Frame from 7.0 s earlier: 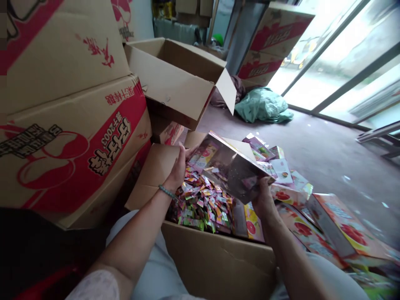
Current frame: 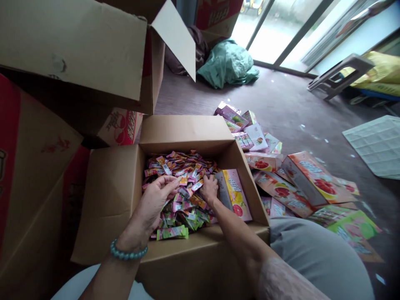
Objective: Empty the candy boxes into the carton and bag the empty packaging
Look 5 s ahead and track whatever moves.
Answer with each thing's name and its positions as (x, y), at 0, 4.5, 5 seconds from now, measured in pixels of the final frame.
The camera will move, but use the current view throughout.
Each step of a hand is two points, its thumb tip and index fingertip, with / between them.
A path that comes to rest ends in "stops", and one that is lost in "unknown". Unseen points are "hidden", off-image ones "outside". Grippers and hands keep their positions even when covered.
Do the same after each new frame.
left hand: (184, 179)/(177, 182) (118, 158)/(149, 148) (134, 159)/(165, 161)
right hand: (204, 185)/(203, 180) (245, 238)/(278, 160) unknown

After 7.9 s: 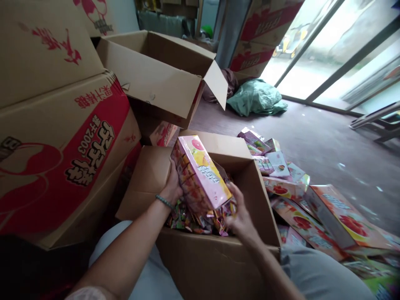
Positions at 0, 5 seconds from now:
left hand: (175, 157)/(194, 159) (210, 178)/(208, 183)
right hand: (220, 207)/(229, 183) (261, 199)/(251, 196)

